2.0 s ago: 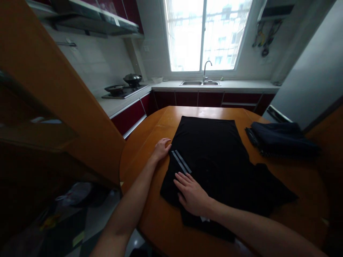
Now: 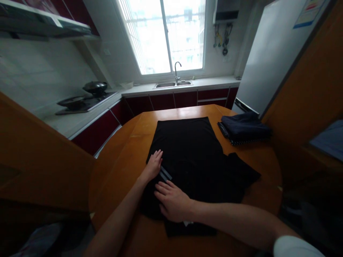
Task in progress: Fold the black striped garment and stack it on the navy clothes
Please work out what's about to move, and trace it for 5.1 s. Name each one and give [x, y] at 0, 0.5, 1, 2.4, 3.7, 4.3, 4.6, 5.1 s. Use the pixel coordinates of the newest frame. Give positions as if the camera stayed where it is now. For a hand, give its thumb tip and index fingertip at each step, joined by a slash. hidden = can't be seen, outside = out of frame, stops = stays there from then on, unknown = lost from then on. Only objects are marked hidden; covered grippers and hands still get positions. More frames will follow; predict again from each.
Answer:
left hand: [161, 159]/[163, 152] [161, 155]/[159, 148] [157, 154]/[158, 148] [159, 155]/[154, 150] [154, 198]/[157, 182] [191, 184]/[197, 170] [226, 171]/[228, 170] [216, 163]/[211, 151]
right hand: [160, 208]/[154, 195] [159, 208]/[154, 194] [159, 208]/[154, 195] [159, 208]/[154, 194] [165, 195]/[159, 194] [253, 169]/[257, 165] [244, 168]/[245, 165] [225, 148]/[221, 148]

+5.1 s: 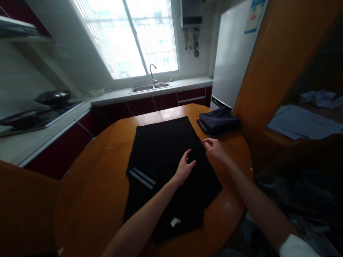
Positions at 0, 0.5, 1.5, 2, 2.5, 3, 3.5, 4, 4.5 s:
left hand: [197, 160]/[191, 149] [194, 164]/[194, 154] [205, 174]/[206, 160] [192, 164]/[192, 154] [188, 162]/[188, 148] [200, 168]/[201, 158] [204, 171]/[200, 159] [203, 171]/[199, 159] [209, 180]/[210, 165]
right hand: [204, 144]/[200, 144] [201, 148]/[199, 148] [202, 144]/[197, 142] [197, 150]/[193, 142] [202, 148]/[201, 145] [202, 146]/[198, 143] [204, 146]/[201, 141] stops

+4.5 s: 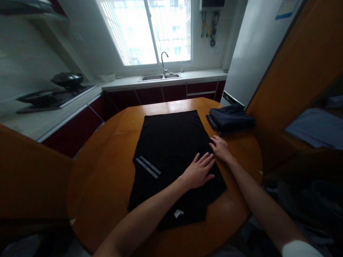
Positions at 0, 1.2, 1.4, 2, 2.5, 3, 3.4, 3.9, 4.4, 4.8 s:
left hand: [215, 177]/[217, 162] [223, 214]/[230, 187] [221, 211]/[230, 188] [215, 170]/[219, 161] [210, 169]/[209, 156] [164, 138]/[167, 132] [145, 153]/[146, 149] [142, 153]/[146, 149] [144, 154]/[146, 149] [155, 157]/[152, 150]
right hand: [210, 143]/[210, 138] [214, 136]/[206, 140] [221, 134]/[212, 137] [225, 132]/[218, 137] [214, 138]/[210, 137] [210, 141]/[205, 137] [207, 144]/[202, 139] [206, 148]/[205, 141] [208, 144]/[207, 137] [202, 148]/[203, 140]

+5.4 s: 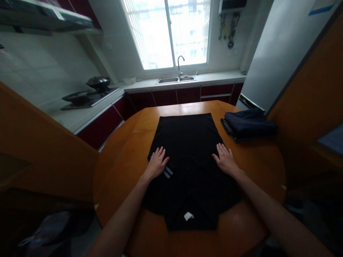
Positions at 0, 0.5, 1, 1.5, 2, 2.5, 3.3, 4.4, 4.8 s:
left hand: [168, 157]/[165, 150] [168, 158]/[167, 150] [160, 155]/[161, 149] [158, 156]/[159, 149] [159, 156]/[159, 149] [166, 163]/[167, 151] [177, 242]/[184, 203] [170, 189]/[171, 181] [181, 200]/[186, 186]

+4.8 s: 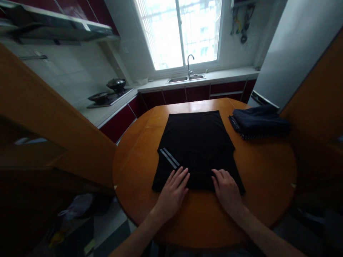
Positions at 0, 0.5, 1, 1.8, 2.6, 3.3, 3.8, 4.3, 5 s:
left hand: [185, 187]/[190, 175] [193, 196]/[190, 174] [185, 196]/[181, 175] [186, 198]/[188, 178] [147, 178]/[141, 164] [170, 189]/[167, 172] [173, 190]/[187, 176] [171, 187]/[190, 175] [171, 181]/[185, 175]
right hand: [215, 177]/[212, 171] [200, 197]/[199, 177] unknown

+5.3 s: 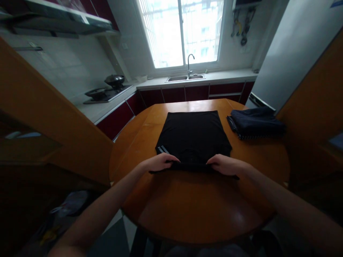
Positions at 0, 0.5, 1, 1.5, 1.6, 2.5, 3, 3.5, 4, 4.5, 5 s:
black striped shirt: [193, 144] [193, 140] [193, 139] [193, 135] [193, 133] [191, 129] [192, 131] [190, 149] [190, 155] [190, 156] [190, 153]
left hand: [170, 165]/[180, 163] [170, 155]/[175, 153] [163, 152]/[163, 154] [166, 137]/[166, 137] [167, 134]/[166, 134] [163, 136]/[163, 131] [157, 149]/[157, 149] [149, 176]/[149, 177] [153, 155]/[154, 155] [161, 151]/[159, 153] [171, 150]/[172, 144]
right hand: [214, 167]/[206, 170] [214, 153]/[210, 153] [218, 151]/[218, 154] [216, 136]/[215, 139] [214, 133]/[214, 136] [214, 138]/[212, 134] [228, 151]/[227, 151] [237, 172]/[235, 173] [224, 150]/[220, 150] [218, 148]/[218, 149] [209, 144]/[208, 139]

